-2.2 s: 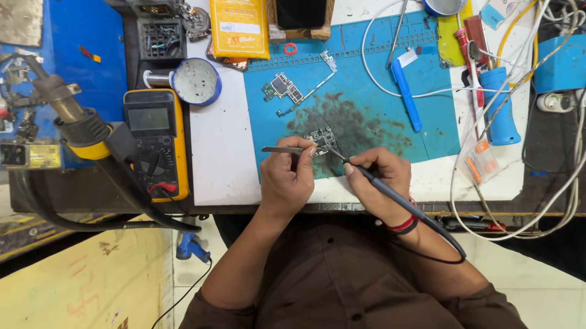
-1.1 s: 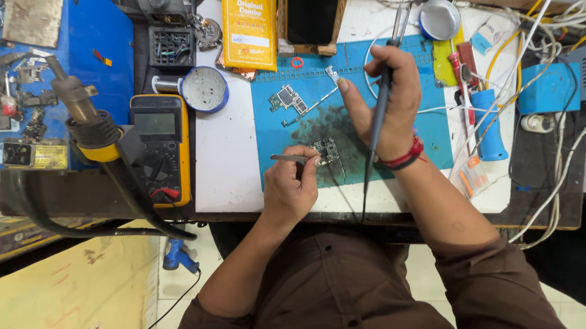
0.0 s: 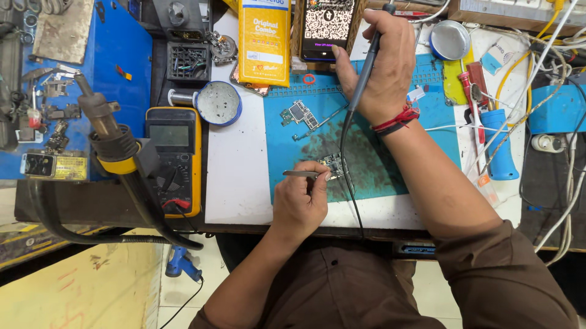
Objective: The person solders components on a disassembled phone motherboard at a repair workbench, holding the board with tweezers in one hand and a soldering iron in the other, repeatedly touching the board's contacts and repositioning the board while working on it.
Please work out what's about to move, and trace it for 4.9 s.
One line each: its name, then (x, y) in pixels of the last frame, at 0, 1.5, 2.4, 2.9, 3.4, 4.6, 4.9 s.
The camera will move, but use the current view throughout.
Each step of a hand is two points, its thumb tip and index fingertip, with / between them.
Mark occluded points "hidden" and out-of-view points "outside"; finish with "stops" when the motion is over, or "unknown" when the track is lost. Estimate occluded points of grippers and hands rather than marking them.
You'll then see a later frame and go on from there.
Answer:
dark grey soldering iron: (368, 66) (361, 72) (388, 217) stops
right hand: (343, 52)/(368, 20) (335, 53)/(362, 22) (359, 195)/(364, 190) stops

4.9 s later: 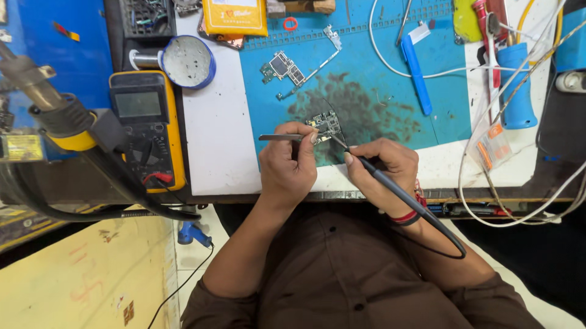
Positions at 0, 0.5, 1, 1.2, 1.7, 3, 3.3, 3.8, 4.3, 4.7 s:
dark grey soldering iron: (381, 177) (378, 177) (380, 176) (380, 177) (379, 176) (379, 178) (378, 179) (382, 175) (346, 161) (379, 168)
metal tweezers: (290, 137) (290, 137) (290, 137) (290, 138) (290, 137) (289, 138) (288, 139) (288, 138) (279, 142) (280, 139)
small phone motherboard: (323, 126) (323, 127) (324, 126) (324, 126) (324, 126) (322, 128) (323, 127) (323, 128) (313, 137) (312, 135)
right hand: (351, 157)/(355, 153) (348, 153)/(353, 149) (350, 157)/(355, 153) (350, 155)/(355, 151) (350, 156)/(354, 152) (349, 157)/(354, 153) (349, 157)/(353, 153) (351, 152)/(356, 145) (335, 138)/(328, 118) (353, 147)/(361, 133)

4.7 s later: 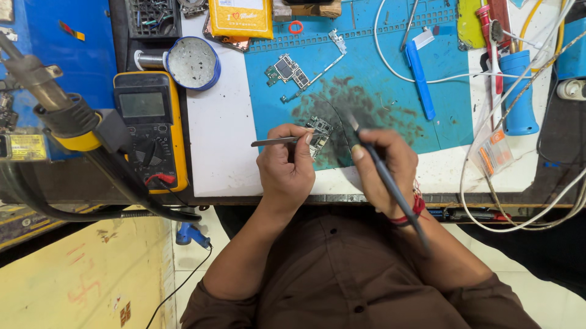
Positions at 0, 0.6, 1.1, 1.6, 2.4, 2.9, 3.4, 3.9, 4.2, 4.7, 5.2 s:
dark grey soldering iron: (383, 171) (376, 175) (370, 171) (353, 166) (385, 172) (384, 174) (384, 175) (387, 172) (383, 172) (382, 171) (400, 166)
metal tweezers: (284, 140) (286, 138) (270, 142) (264, 145) (292, 138) stops
small phone motherboard: (316, 136) (316, 135) (316, 137) (326, 143) stops
left hand: (308, 134)/(301, 130) (309, 134)/(304, 129) (296, 134)/(289, 130) (283, 138)/(271, 131) (313, 135)/(309, 129) stops
right hand: (357, 149)/(365, 136) (346, 154)/(349, 148) (337, 151)/(349, 130) (325, 166)/(335, 124) (354, 153)/(358, 149) (353, 155)/(356, 151) (352, 154)/(357, 150) (355, 151)/(358, 146) (352, 152)/(357, 147) (353, 152)/(356, 148) (372, 143)/(371, 129)

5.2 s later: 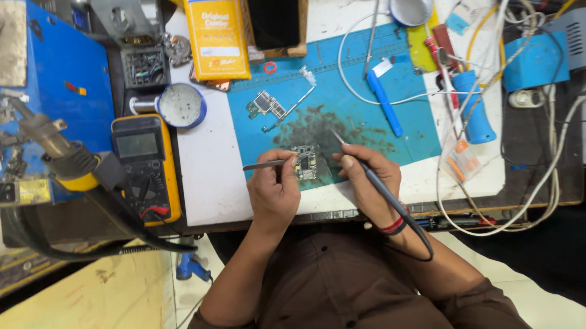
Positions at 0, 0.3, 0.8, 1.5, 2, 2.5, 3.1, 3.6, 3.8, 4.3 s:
dark grey soldering iron: (374, 179) (373, 191) (326, 185) (363, 179) (359, 181) (358, 180) (355, 181) (358, 176) (351, 186) (455, 168)
metal tweezers: (272, 163) (260, 170) (248, 171) (278, 161) stops
left hand: (292, 159)/(287, 154) (280, 162)/(273, 157) (264, 165)/(254, 159) (296, 154)/(292, 151) stops
right hand: (346, 161)/(344, 148) (359, 173)/(347, 158) (306, 176)/(318, 140) (335, 164)/(340, 161) (332, 165)/(336, 162) (330, 163)/(335, 160) (329, 164)/(333, 160) (330, 161)/(334, 155) (323, 161)/(325, 150) (454, 173)/(454, 144)

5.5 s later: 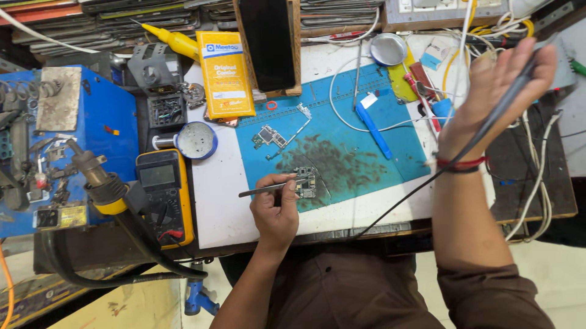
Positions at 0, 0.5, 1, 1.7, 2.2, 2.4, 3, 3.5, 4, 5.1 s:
dark grey soldering iron: (506, 101) (508, 111) (398, 168) (364, 195) (364, 194) (362, 194) (362, 194) (359, 203) stops
metal tweezers: (273, 187) (273, 188) (278, 179) (284, 179) (283, 179) (283, 179) (282, 179) (278, 192) stops
left hand: (292, 184)/(286, 177) (293, 183)/(289, 178) (297, 175)/(291, 170) (300, 174)/(295, 172) (299, 173)/(294, 172) (299, 173)/(294, 171) (298, 173)/(293, 171) (296, 186)/(291, 181) (297, 181)/(293, 178) (298, 181)/(293, 179)
right hand: (484, 66)/(549, 49) (491, 108)/(521, 80) (389, 171)/(384, 146) (337, 183)/(340, 179) (337, 183)/(340, 179) (335, 181)/(339, 178) (336, 182)/(338, 179) (337, 192)/(340, 186) (333, 190)/(336, 185) (330, 192)/(332, 187)

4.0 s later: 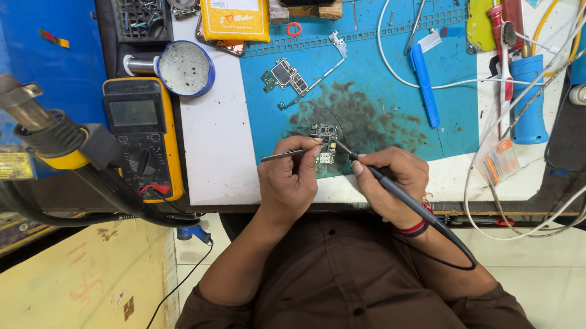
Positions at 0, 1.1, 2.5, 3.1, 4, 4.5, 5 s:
right hand: (359, 163)/(364, 158) (354, 166)/(359, 160) (346, 163)/(357, 157) stops

